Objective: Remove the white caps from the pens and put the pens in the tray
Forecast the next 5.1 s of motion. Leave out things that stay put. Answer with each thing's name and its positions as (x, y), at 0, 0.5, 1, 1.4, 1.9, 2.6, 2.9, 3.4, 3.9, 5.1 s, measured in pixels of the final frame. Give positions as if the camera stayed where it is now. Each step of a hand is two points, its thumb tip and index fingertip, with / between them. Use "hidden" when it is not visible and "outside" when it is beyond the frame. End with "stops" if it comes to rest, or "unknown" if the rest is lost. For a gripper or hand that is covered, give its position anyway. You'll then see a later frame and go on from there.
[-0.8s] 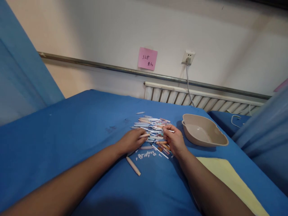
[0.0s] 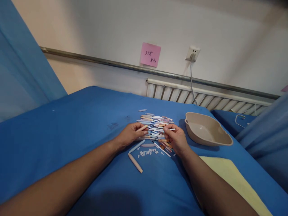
peach pen barrel: (142, 128) (142, 129) (142, 130) (143, 131) (144, 132) (145, 131) (145, 132) (144, 137) (153, 145) (150, 138)
thin white pen refill: (171, 129) (170, 130) (166, 132) (153, 136) (153, 137) (155, 134) (156, 136) (153, 142) (161, 147) (156, 133)
left hand: (149, 133)/(147, 132) (150, 131)/(146, 136) (150, 133)/(146, 138) (150, 135)/(145, 138) (152, 139)/(149, 137) (147, 129)/(144, 133) (146, 132)/(145, 133) (147, 139)/(147, 139) (155, 146)/(154, 146) (155, 136)/(154, 142)
right hand: (164, 129)/(165, 130) (164, 129)/(165, 131) (160, 132)/(161, 133) (156, 142)/(151, 135) (154, 143)/(148, 134) (156, 138)/(152, 133) (156, 140)/(151, 134) (154, 144)/(152, 142) (159, 132)/(155, 137) (160, 128)/(159, 131)

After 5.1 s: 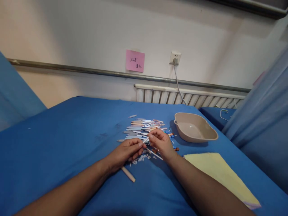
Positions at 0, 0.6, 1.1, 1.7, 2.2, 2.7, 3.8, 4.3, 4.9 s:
peach pen barrel: (140, 146) (138, 147) (127, 138) (127, 137) (126, 137) (135, 152) hidden hidden hidden
thin white pen refill: (146, 140) (145, 140) (132, 128) (131, 128) (131, 128) (142, 144) hidden hidden hidden
peach pen: (128, 174) (128, 174) (123, 170) (130, 159) (139, 158) stops
left hand: (145, 143)/(145, 149) (143, 142)/(144, 150) (131, 130)/(134, 136) (131, 130)/(133, 136) (131, 131)/(133, 136) (142, 141)/(145, 149) (141, 141)/(140, 146) (141, 143)/(141, 147) (143, 153)/(141, 158)
right hand: (149, 135)/(149, 137) (144, 142)/(146, 144) (130, 181)/(124, 181) (140, 162)/(133, 163) (144, 148)/(140, 147) (147, 139)/(146, 143) unknown

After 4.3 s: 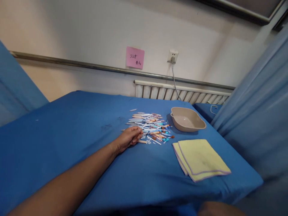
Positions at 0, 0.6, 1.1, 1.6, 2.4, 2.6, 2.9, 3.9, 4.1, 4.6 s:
peach pen barrel: hidden hidden hidden (137, 140) (135, 144) (138, 149) (135, 141) (135, 140) (135, 141) (137, 142)
thin white pen refill: hidden hidden hidden (144, 128) (142, 132) (149, 135) (142, 128) (140, 123) (141, 124) (142, 126)
left hand: (143, 130)/(142, 134) (145, 137)/(143, 142) (145, 127)/(145, 131) (143, 130)/(143, 134) (142, 132)/(142, 135) (148, 138)/(147, 142) (143, 130)/(143, 133) (140, 129)/(141, 129) (141, 129)/(141, 130) (142, 130)/(143, 131)

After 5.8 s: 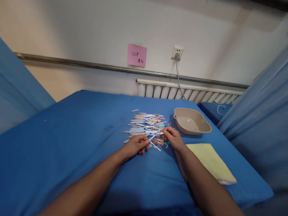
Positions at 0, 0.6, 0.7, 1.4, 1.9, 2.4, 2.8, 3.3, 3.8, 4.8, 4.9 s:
peach pen barrel: (145, 143) (146, 144) (146, 144) (147, 145) (147, 145) (149, 143) (147, 143) (147, 144) (149, 146) (145, 139) (149, 137)
orange pen cap: (161, 134) (159, 136) (159, 136) (156, 141) (154, 143) (155, 140) (153, 140) (152, 142) (154, 145) (158, 137) (160, 137)
left hand: (152, 141)/(149, 145) (152, 144)/(150, 148) (152, 144)/(150, 148) (151, 148)/(154, 139) (152, 147)/(155, 143) (151, 145)/(152, 146) (150, 145)/(151, 146) (148, 147)/(152, 137) (147, 151)/(154, 132) (150, 140)/(148, 135) (148, 135)/(147, 135)
right hand: (163, 131)/(162, 134) (162, 133)/(163, 137) (162, 133)/(162, 137) (153, 143)/(153, 144) (152, 144)/(152, 145) (153, 143)/(153, 139) (161, 133)/(159, 134) (153, 143)/(152, 143) (150, 148)/(145, 146) (156, 139)/(155, 139) (156, 139)/(155, 138)

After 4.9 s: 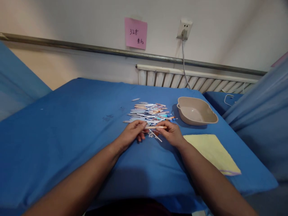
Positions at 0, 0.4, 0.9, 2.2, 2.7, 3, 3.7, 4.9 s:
peach pen barrel: (149, 127) (149, 127) (147, 129) (148, 133) (143, 139) stops
left hand: (148, 126)/(147, 126) (147, 125)/(147, 127) (151, 132)/(150, 133) (152, 133)/(151, 135) (152, 134)/(150, 138) stops
right hand: (157, 129)/(156, 129) (157, 129)/(157, 129) (157, 130)/(157, 127) (162, 122)/(162, 124) (162, 122)/(162, 125) (163, 121)/(163, 123) (164, 119)/(166, 120) (162, 123)/(161, 126)

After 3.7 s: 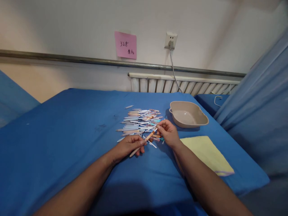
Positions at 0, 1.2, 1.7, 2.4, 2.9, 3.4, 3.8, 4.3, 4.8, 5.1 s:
peach pen barrel: (137, 149) (138, 149) (140, 145) (139, 146) (139, 145) (141, 141) (142, 138) (140, 134) (136, 135) (135, 135)
orange pen cap: (150, 136) (150, 136) (150, 136) (149, 135) (148, 137) (150, 134) (152, 135) (146, 126) (142, 123) (142, 123)
left hand: (147, 142)/(146, 146) (147, 142)/(147, 146) (147, 143)/(147, 145) (146, 139)/(147, 146) (145, 137)/(147, 144) (144, 138)/(145, 144) (145, 140)/(143, 139) (143, 136)/(143, 138) (141, 133)/(141, 131) (140, 133)/(141, 131)
right hand: (157, 126)/(159, 126) (155, 130)/(155, 133) (155, 129)/(154, 133) (155, 130)/(154, 131) (151, 134)/(151, 134) (155, 129)/(152, 130) (150, 137)/(152, 135) (158, 129)/(159, 128) (165, 135)/(167, 136) (165, 133)/(166, 134)

